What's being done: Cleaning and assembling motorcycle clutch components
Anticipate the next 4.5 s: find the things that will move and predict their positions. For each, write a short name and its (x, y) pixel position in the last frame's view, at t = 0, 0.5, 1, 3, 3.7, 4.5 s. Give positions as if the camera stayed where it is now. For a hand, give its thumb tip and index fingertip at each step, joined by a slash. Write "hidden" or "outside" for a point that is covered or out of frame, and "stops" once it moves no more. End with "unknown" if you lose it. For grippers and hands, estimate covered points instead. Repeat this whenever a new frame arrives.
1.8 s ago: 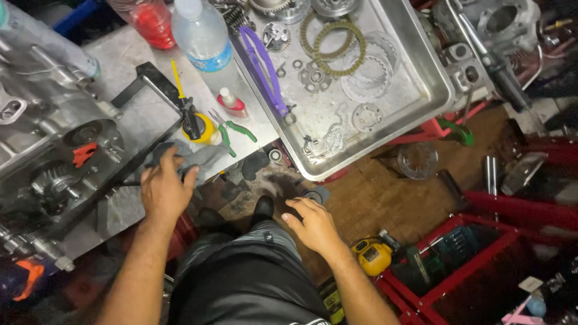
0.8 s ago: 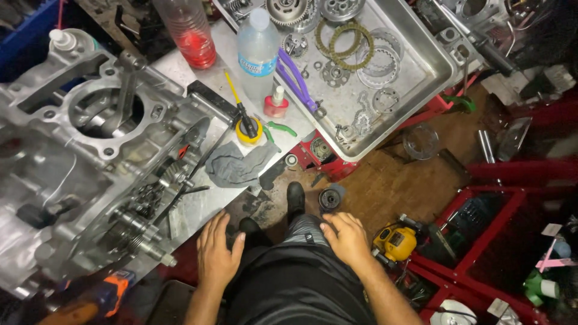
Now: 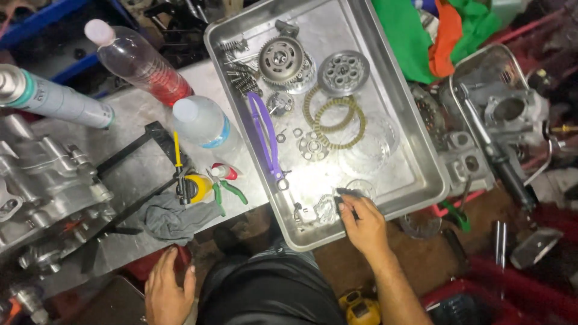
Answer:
round silver flywheel rotor: hidden hidden hidden (154, 224) outside outside
left hand: (192, 270)/(174, 249) (205, 271)/(188, 251) (208, 276)/(199, 258) outside outside outside
right hand: (343, 206)/(343, 197) (348, 191)/(347, 181) (361, 201)/(363, 194) (169, 228)/(147, 226) outside outside

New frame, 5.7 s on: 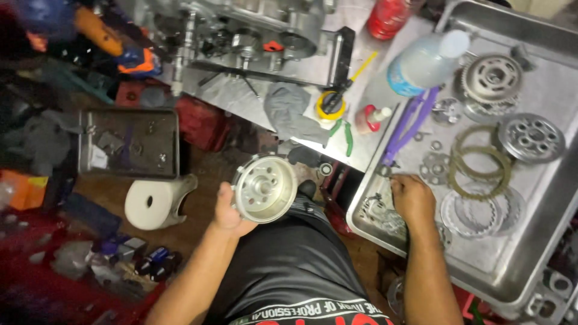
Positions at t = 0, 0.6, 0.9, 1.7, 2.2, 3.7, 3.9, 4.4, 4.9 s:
round silver flywheel rotor: (265, 189) (226, 167) (181, 152) (83, 132) (73, 141) (94, 161) (95, 163) (100, 161) (104, 160)
grey cleaning rag: (293, 113) (293, 113) (285, 107) (150, 152) (145, 156) (155, 181) (163, 151) (159, 175) (155, 199)
left hand: (224, 186)/(265, 170) (192, 160)/(228, 148) (149, 148)/(186, 137) (67, 145)/(93, 98) (46, 149)/(88, 105) (69, 159)/(105, 129) (75, 158)/(107, 132) (79, 153)/(110, 125) (88, 157)/(118, 129)
right hand: (392, 182)/(393, 179) (371, 176)/(390, 163) (274, 134)/(281, 114) (109, 164)/(125, 178) (116, 159)/(132, 152) (136, 177)/(148, 182) (142, 162)/(149, 168) (135, 170)/(144, 169) (133, 188)/(151, 192)

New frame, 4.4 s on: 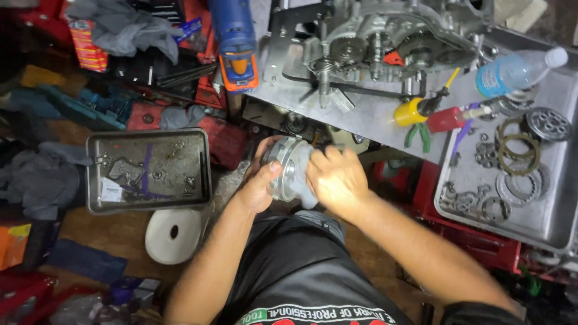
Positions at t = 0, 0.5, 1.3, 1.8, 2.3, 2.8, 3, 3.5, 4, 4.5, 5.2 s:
round silver flywheel rotor: (287, 169) (287, 168) (288, 162) (292, 163) (296, 164) (285, 157) (286, 152) (281, 159) (293, 165) (296, 161) (300, 166)
grey cleaning rag: (306, 181) (300, 204) (300, 161) (305, 168) (308, 164) (302, 158) (296, 177) (303, 160) (316, 167) (346, 180) (317, 175)
left hand: (280, 162)/(282, 135) (284, 165)/(285, 138) (272, 153)/(283, 133) (295, 168)/(286, 133) (289, 159)/(295, 131) (258, 142)/(286, 136) (270, 148)/(280, 123) (247, 147)/(285, 138) (265, 162)/(296, 140) (281, 180)/(295, 124) (282, 184)/(298, 129)
right hand: (307, 175)/(311, 174) (297, 194)/(308, 196) (291, 176)/(305, 177) (302, 149)/(297, 150) (292, 178)/(300, 170) (298, 176)/(313, 168) (281, 183)/(300, 198) (309, 176)/(307, 165) (321, 181)/(324, 187) (334, 195)/(332, 175) (312, 185)/(313, 184)

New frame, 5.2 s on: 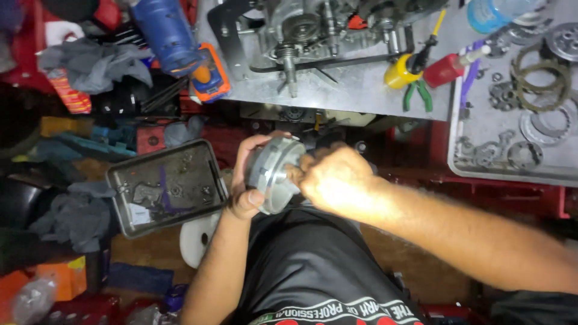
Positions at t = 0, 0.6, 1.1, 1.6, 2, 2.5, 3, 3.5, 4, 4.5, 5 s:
round silver flywheel rotor: (275, 174) (269, 169) (276, 161) (286, 166) (283, 168) (281, 164) (287, 166) (286, 160) (280, 160) (286, 166) (298, 179)
grey cleaning rag: (295, 179) (320, 185) (285, 199) (291, 152) (300, 145) (295, 150) (294, 151) (280, 141) (315, 170) (305, 199) (306, 206)
left hand: (256, 199)/(267, 135) (244, 186)/(266, 134) (252, 175)/(267, 131) (258, 153)/(275, 132) (260, 160)/(272, 139) (247, 154)/(275, 138) (249, 149)/(285, 139) (259, 148)/(276, 122) (259, 157)/(271, 122) (274, 176)/(278, 124) (296, 205)/(302, 132)
right hand: (298, 187)/(299, 185) (310, 188)/(306, 181) (284, 203)/(296, 200) (303, 154)/(291, 146) (301, 166)/(314, 157) (302, 162)/(292, 150) (294, 158)/(305, 152) (285, 143)/(299, 141) (305, 165)/(316, 160) (295, 181)/(293, 186) (300, 228)/(312, 211)

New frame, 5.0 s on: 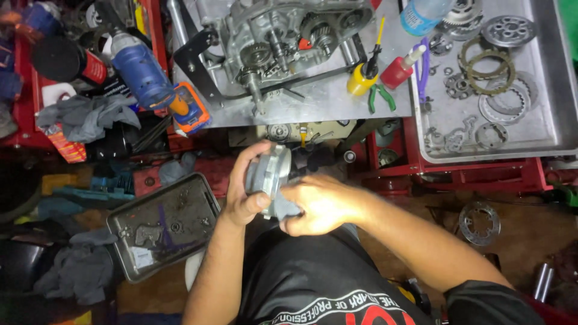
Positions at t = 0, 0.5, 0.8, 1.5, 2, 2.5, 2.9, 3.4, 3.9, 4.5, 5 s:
round silver flywheel rotor: (268, 179) (259, 188) (261, 177) (295, 181) (289, 172) (282, 165) (278, 162) (289, 176) (284, 148) (297, 131) (313, 141)
grey cleaning rag: (284, 206) (294, 177) (296, 209) (334, 182) (300, 142) (275, 194) (270, 194) (281, 166) (322, 158) (315, 161) (317, 153)
left hand: (268, 201)/(268, 139) (242, 211)/(253, 147) (259, 201)/(255, 142) (239, 168)/(268, 137) (261, 154)/(273, 142) (249, 144)/(270, 138) (243, 141)/(265, 135) (266, 153)/(277, 150) (244, 133)/(262, 117) (263, 125)/(274, 119) (285, 124)/(301, 121)
right hand: (281, 227)/(291, 210) (299, 199)/(291, 184) (284, 198)/(273, 195) (329, 138)/(304, 147) (293, 145)/(292, 143) (272, 203)/(273, 191) (274, 195)/(265, 184) (277, 171)/(282, 160) (320, 160)/(318, 162) (302, 168)/(320, 171) (315, 155)/(316, 136)

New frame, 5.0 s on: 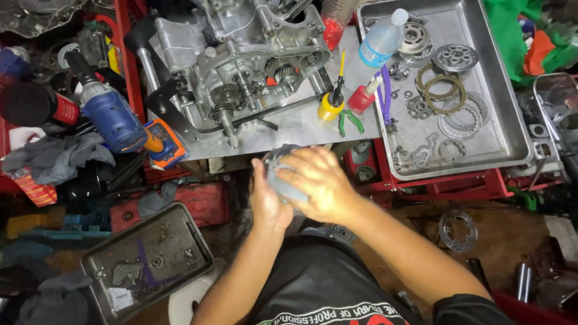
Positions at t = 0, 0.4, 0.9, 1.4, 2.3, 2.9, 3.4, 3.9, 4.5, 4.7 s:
round silver flywheel rotor: (284, 172) (297, 168) (310, 163) (317, 175) (317, 174) (301, 155) (326, 151) (358, 168) (328, 178) (308, 188)
grey cleaning rag: (285, 185) (291, 195) (307, 195) (342, 158) (345, 158) (328, 160) (334, 186) (318, 179) (348, 152) (334, 169)
left hand: (256, 157)/(272, 153) (267, 155)/(286, 153) (274, 150)/(294, 146) (295, 157)/(305, 151) (294, 171)/(295, 156) (266, 144)/(281, 133) (338, 168)/(325, 140) (298, 172)/(297, 166) (283, 164)/(313, 157) (267, 159)/(297, 144)
right hand: (284, 188)/(283, 169) (294, 204)/(289, 188) (309, 203)/(302, 186) (324, 141)/(325, 133) (334, 145)/(327, 138) (327, 167)/(335, 141) (353, 140)/(329, 146) (378, 142)/(342, 143) (382, 153)/(333, 132) (340, 164)/(317, 153)

